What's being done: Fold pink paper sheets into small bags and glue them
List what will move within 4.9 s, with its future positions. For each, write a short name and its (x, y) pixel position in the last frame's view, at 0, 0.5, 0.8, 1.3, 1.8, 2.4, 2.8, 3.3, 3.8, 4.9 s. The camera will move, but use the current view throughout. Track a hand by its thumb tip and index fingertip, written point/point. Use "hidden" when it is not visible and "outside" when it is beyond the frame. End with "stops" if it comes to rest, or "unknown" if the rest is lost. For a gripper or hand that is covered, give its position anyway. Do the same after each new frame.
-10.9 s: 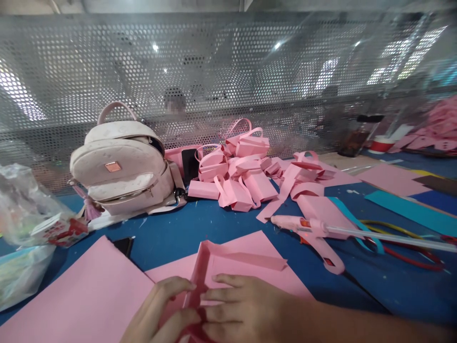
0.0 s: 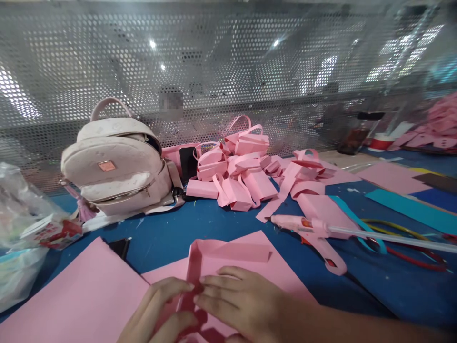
partly folded pink paper bag: (227, 284) (224, 287) (224, 287) (226, 305) (240, 310) outside outside (219, 313) (218, 312) (218, 317)
right hand: outside/(194, 305) outside/(206, 281) (224, 330)/(211, 330) (237, 298)/(216, 305) (241, 263)/(226, 256) (241, 286)/(218, 284) outside/(220, 307) outside outside outside

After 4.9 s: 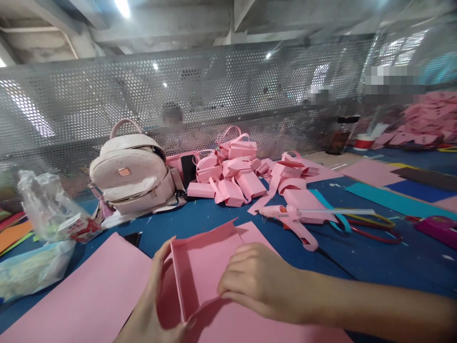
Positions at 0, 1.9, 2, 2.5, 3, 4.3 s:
partly folded pink paper bag: (210, 270) (211, 274) (211, 274) (211, 274) (212, 276) (216, 283)
right hand: (223, 293)/(223, 297) (224, 295)/(224, 299) (224, 294)/(223, 298) (223, 294)/(223, 299) (223, 295)/(223, 300) (215, 327)/(185, 308)

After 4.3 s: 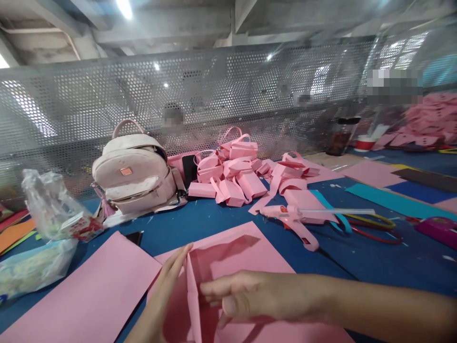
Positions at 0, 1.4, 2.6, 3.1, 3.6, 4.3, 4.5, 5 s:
partly folded pink paper bag: (218, 281) (210, 279) (194, 241) (194, 246) (204, 272) (201, 253) (196, 247) (204, 267)
left hand: (201, 330)/(188, 248) (208, 277)/(194, 221) (187, 265)/(198, 260) (165, 246)/(174, 236) (163, 234)/(175, 223) (174, 260)/(172, 251) (170, 263)/(166, 256) (179, 250)/(180, 261)
right hand: (218, 323)/(188, 305) (203, 310)/(218, 310) (197, 260)/(206, 278) (218, 267)/(217, 262) (226, 281)/(223, 304) (217, 234)/(207, 229) (211, 224)/(207, 198) (213, 222)/(214, 213)

